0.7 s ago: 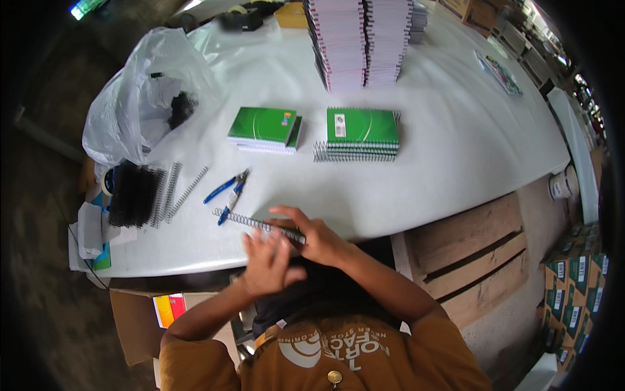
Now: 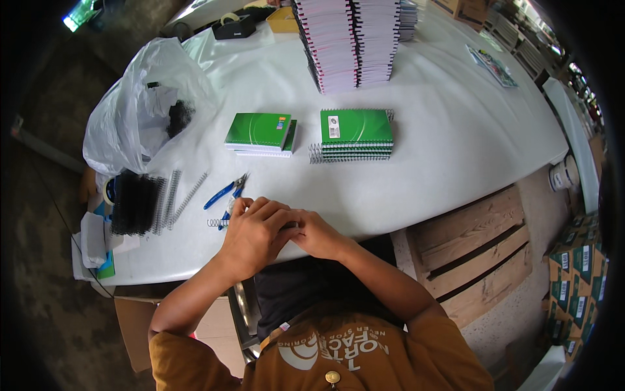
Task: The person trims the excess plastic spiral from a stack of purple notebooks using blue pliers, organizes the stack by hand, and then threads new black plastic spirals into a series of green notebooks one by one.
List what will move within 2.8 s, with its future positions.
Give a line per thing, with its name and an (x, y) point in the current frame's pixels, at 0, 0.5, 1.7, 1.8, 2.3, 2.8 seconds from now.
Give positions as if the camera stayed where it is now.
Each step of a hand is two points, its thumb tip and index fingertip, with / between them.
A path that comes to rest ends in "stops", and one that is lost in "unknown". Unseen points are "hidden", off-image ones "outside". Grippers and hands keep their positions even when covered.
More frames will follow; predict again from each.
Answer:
green spiral-bound notebook: (266, 227) (350, 165) (333, 79) (351, 92) (352, 124) (358, 121)
green unbound notebook: (259, 130) (259, 130) (259, 130) (259, 130) (259, 130) (264, 142)
left hand: (290, 233)/(292, 218) (324, 145)/(315, 118) (330, 109)/(326, 92) (352, 128)/(350, 107) (329, 127)/(316, 125) (253, 170)/(255, 152)
right hand: (281, 234)/(274, 222) (354, 163)/(357, 145) (397, 115)/(400, 105) (396, 119)/(399, 112) (375, 123)/(388, 125) (292, 216)/(288, 192)

